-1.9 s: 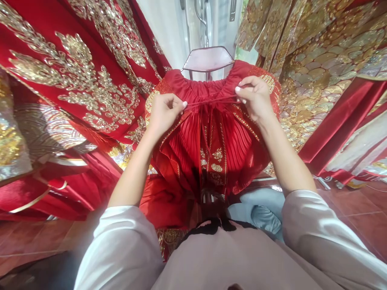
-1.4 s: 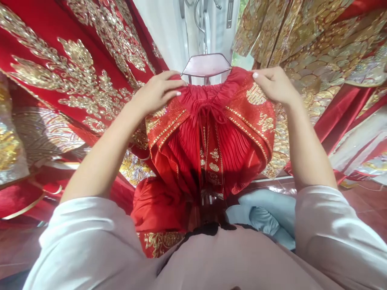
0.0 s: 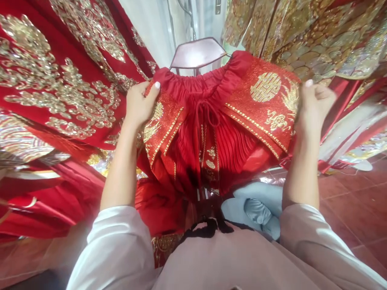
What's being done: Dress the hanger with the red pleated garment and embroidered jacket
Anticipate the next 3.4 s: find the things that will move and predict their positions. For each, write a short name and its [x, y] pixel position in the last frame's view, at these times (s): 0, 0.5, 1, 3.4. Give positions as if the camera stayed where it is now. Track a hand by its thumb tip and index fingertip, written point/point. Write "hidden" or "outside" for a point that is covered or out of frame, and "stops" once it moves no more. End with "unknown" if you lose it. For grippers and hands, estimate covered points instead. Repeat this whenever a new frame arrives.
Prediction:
red pleated skirt with gold panels: [215, 129] [192, 136] stops
red jacket with gold embroidery: [160, 213] [160, 213] [146, 249] [133, 148]
left hand: [159, 83]/[150, 99] [124, 191]/[126, 190] unknown

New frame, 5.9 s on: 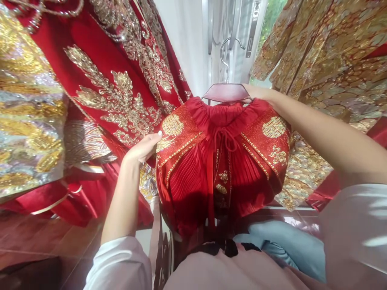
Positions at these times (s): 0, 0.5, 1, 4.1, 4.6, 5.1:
red jacket with gold embroidery: [166, 213] [156, 184] [146, 155] [223, 147] [217, 153] [220, 150]

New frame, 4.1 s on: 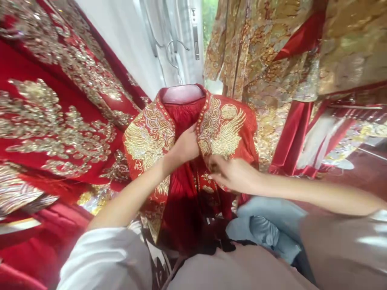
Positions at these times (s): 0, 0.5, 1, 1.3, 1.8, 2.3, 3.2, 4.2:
red jacket with gold embroidery: [193, 149] [190, 156] [193, 152] [195, 149] [200, 148] [189, 154] [193, 147] [198, 140]
right hand: [213, 168]/[210, 159] [202, 83]/[207, 94] [227, 108]/[229, 110] [220, 144]/[229, 127] [237, 174]/[232, 173] [229, 186]/[230, 191] [216, 188]/[213, 182] [247, 185]/[244, 189]

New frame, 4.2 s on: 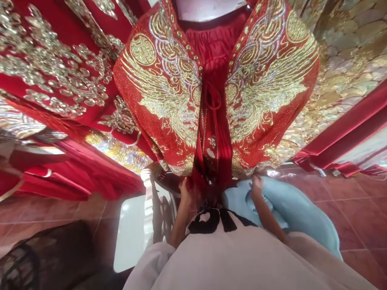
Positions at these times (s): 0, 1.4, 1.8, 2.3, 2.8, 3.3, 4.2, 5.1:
red jacket with gold embroidery: [215, 101] [207, 107] [208, 106] [205, 107] [208, 108] [208, 102] [204, 112] [209, 109]
left hand: [185, 177]/[186, 180] [216, 176]/[211, 171] [215, 175]/[210, 168] [213, 177]/[208, 168] [212, 175]/[209, 173] [213, 172]/[211, 173] unknown
right hand: [257, 165]/[251, 167] [219, 181]/[223, 176] [218, 180]/[222, 176] [216, 178]/[220, 172] [213, 178]/[215, 183] [210, 170]/[212, 173] [214, 65]/[211, 73] [218, 44]/[219, 59]

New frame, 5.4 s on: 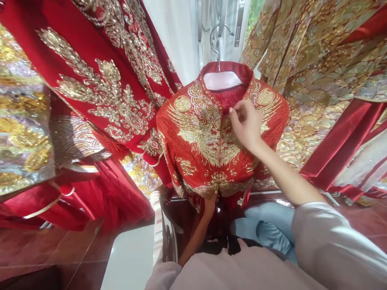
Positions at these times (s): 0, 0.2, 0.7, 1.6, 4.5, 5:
red pleated skirt with gold panels: [227, 98] [227, 98] [227, 98] [227, 98] [224, 142] [220, 141]
red jacket with gold embroidery: hidden [219, 137] [219, 138] [221, 133] [178, 225] [178, 225]
right hand: [230, 110]/[231, 110] [225, 118]/[232, 113] [222, 117]/[221, 120] [222, 184]/[231, 186] [208, 143]/[212, 145] [210, 143]/[210, 142]

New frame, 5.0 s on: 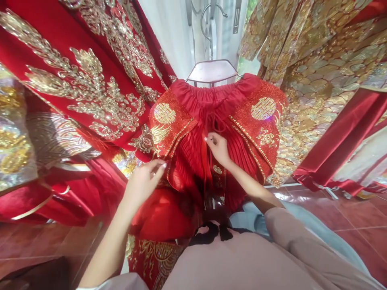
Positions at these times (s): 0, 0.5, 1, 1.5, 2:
left hand: [165, 165]/[165, 165] [208, 123]/[213, 109] [212, 140]/[210, 139] [200, 144]/[200, 147] [204, 145]/[205, 150]
right hand: [205, 139]/[205, 138] [213, 186]/[212, 190] [222, 153]/[218, 148] [208, 147]/[207, 150] [213, 147]/[210, 151]

